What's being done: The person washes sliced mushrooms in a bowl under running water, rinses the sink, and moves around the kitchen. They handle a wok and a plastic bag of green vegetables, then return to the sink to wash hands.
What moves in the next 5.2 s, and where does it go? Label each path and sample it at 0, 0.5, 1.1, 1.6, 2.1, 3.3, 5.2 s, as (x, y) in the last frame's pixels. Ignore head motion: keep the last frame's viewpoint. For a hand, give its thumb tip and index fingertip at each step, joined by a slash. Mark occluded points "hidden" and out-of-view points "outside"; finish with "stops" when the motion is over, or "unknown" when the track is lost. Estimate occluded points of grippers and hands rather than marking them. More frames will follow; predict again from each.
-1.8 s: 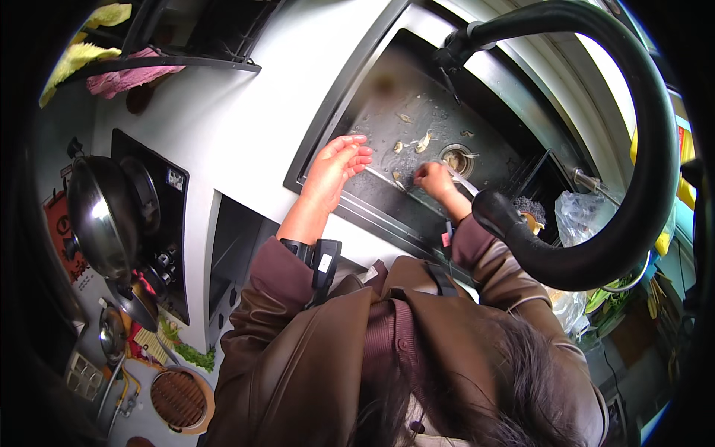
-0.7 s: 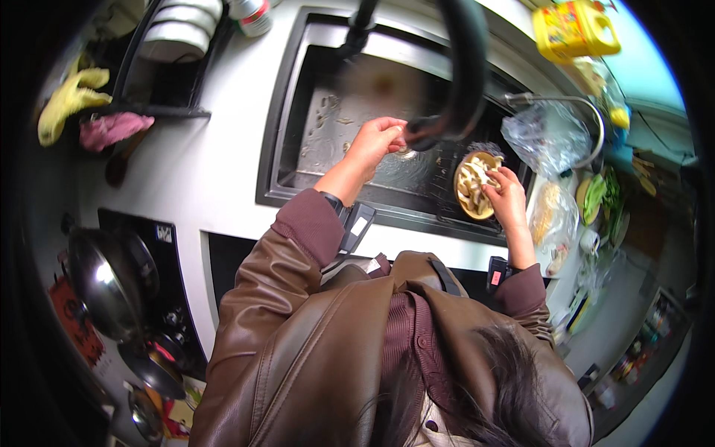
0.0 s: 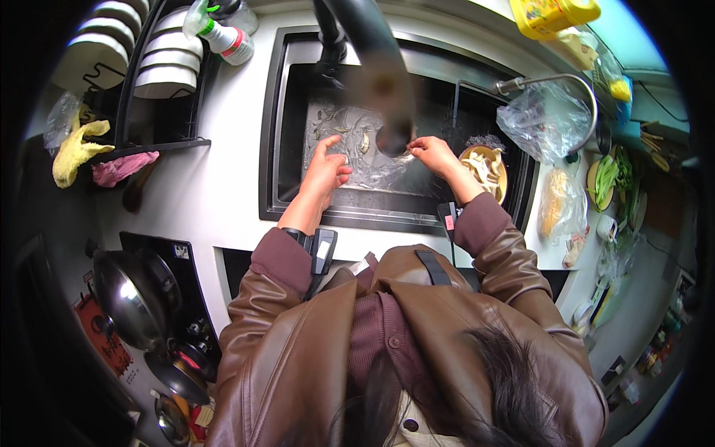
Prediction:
pale mushroom slice: hidden (397, 150) (397, 144) (382, 154) (380, 148) (480, 162) hidden
left hand: (341, 154)/(342, 143) (328, 172)/(335, 165) (337, 171)/(341, 166) (377, 143)/(379, 146) (375, 142)/(376, 144) (389, 107)/(386, 126) (385, 141)/(389, 143)
right hand: (412, 150)/(411, 148) (403, 168)/(407, 153) (392, 148)/(393, 148) (381, 148)/(381, 145) (377, 146)/(376, 138) (484, 168)/(480, 157) (383, 141)/(382, 136)

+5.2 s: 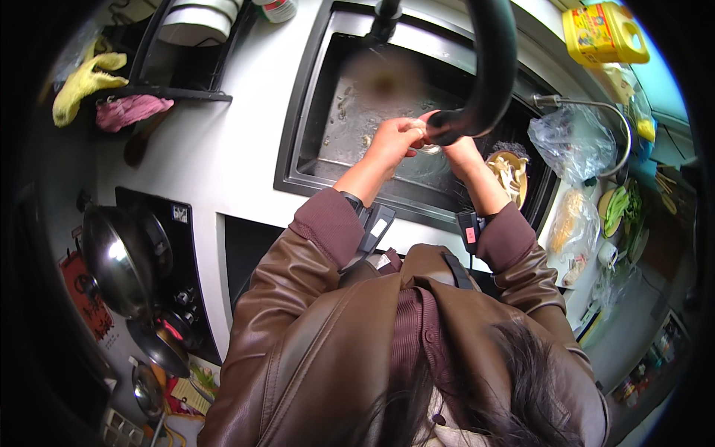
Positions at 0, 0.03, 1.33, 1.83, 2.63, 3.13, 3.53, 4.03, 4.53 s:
pale mushroom pieces: (422, 134) (423, 133) (351, 166) hidden hidden (503, 172) hidden hidden hidden
left hand: (421, 129)/(423, 132) (424, 128)/(425, 134) (348, 141)/(356, 155) (419, 110)/(417, 116) (384, 123)/(383, 136) (512, 162)/(494, 168) (414, 112)/(431, 119) (374, 128)/(380, 127) (364, 140)/(372, 140)
right hand: (420, 128)/(418, 123) (421, 128)/(419, 124) (411, 156)/(401, 138) (456, 172)/(447, 157) (465, 193)/(459, 182) (523, 202)/(520, 192) (490, 166)/(486, 156) (416, 158)/(419, 145) (413, 154)/(414, 137)

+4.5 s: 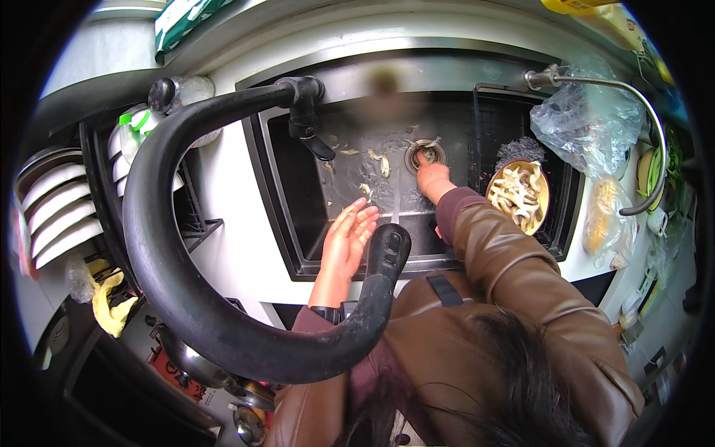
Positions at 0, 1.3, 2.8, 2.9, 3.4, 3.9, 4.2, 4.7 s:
yellow bowl of sliced mushrooms: (517, 197) (517, 197) (526, 193) (518, 193) (403, 192) (391, 184) (388, 180) (394, 186)
left hand: (352, 211)/(363, 201) (399, 161)/(404, 169) (398, 193)/(373, 161) (394, 190)/(369, 157) (416, 226)/(413, 183) (415, 225)/(404, 172) (419, 215)/(411, 170) (407, 199)/(396, 165)
right hand: (423, 171)/(419, 151) (477, 201)/(479, 197) (552, 231)/(559, 233) (547, 233)/(553, 234) (446, 214)/(452, 211) (430, 212)/(436, 208) (429, 210)/(437, 210) (423, 208)/(441, 213)

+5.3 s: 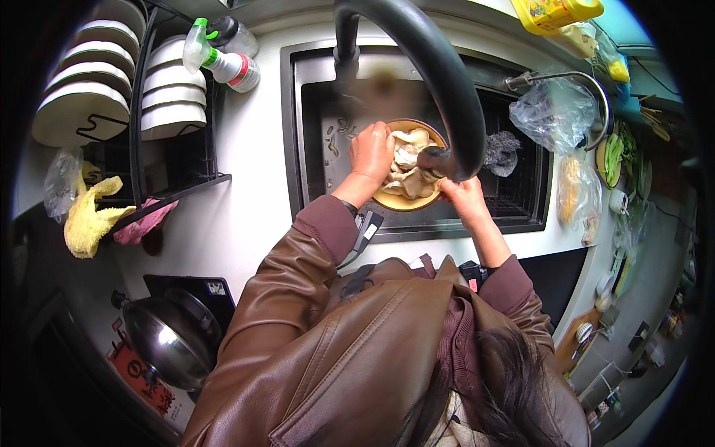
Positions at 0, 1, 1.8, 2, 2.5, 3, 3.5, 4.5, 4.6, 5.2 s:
yellow bowl of sliced mushrooms: (406, 165) (406, 168) (408, 169) (408, 169) (408, 171) (408, 172) (410, 170) (416, 162) (419, 162) (435, 170)
left hand: (391, 138)/(386, 135) (385, 139)/(389, 132) (365, 135)/(362, 134) (371, 136)/(369, 135) (360, 131)/(361, 123) (379, 142)/(378, 139) (354, 136)/(349, 121) (433, 178)/(432, 135) (427, 168)/(424, 128) (445, 157)/(425, 130)
right hand: (439, 182)/(451, 184) (441, 186)/(451, 187) (444, 187)/(455, 187) (444, 187)/(454, 188) (444, 188)/(454, 189) (443, 188)/(453, 189) (444, 189)/(454, 189) (445, 186)/(447, 178) (444, 184)/(445, 176) (457, 176)/(461, 165)

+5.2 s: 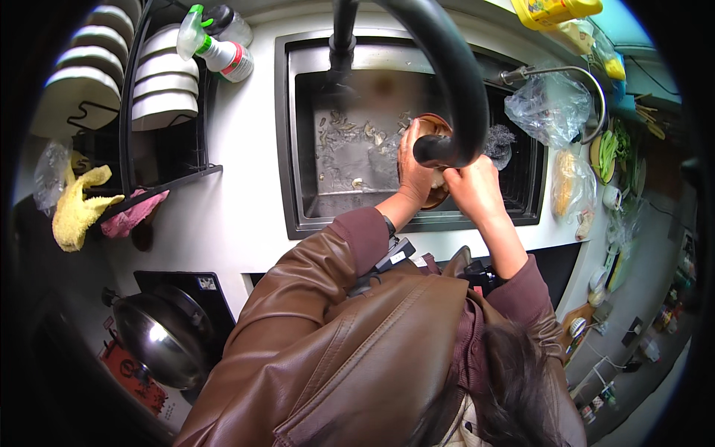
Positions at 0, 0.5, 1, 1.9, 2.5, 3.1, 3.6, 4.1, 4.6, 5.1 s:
yellow bowl of sliced mushrooms: (430, 161) (446, 161) (453, 169) (468, 176) (474, 168) (467, 163) (483, 172) (506, 181) (507, 181) (514, 177)
left hand: (440, 149)/(419, 122) (453, 147)/(430, 122) (456, 152)/(457, 137) (392, 91)/(398, 97) (448, 168)/(445, 135) (462, 138)/(476, 144) (489, 152)/(507, 161) (500, 154)/(524, 172) (494, 155)/(520, 170) (504, 151)/(512, 153)
right hand: (453, 167)/(457, 157) (456, 167)/(454, 159) (468, 175)/(470, 162) (494, 209)/(500, 209) (516, 205)/(504, 172) (474, 202)/(508, 161) (483, 212)/(521, 165) (494, 223)/(530, 177) (493, 222)/(531, 177) (501, 219)/(536, 176)

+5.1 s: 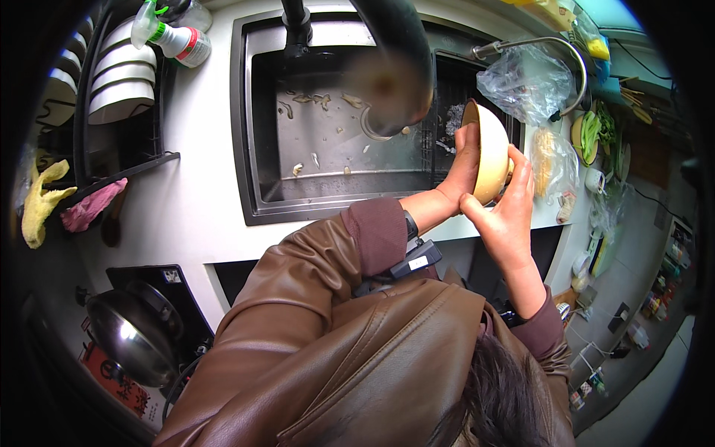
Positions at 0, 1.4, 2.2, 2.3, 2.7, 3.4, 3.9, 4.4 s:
yellow bowl of sliced mushrooms: (487, 153) (459, 156) (361, 141) (338, 147) (211, 190) (195, 194) stops
left hand: (474, 124)/(484, 128) (470, 143)/(459, 131) (323, 159)/(316, 133) (303, 169)/(295, 141) (206, 231)/(188, 215) (181, 244)/(174, 236) (148, 239)/(142, 229) (256, 129)/(258, 101)
right hand: (471, 195)/(509, 148) (460, 195)/(486, 152) (412, 157)/(391, 133) (392, 149)/(373, 134) (370, 139)/(384, 130) (369, 128)/(376, 132) (359, 151)/(357, 148) (361, 117)/(359, 110)

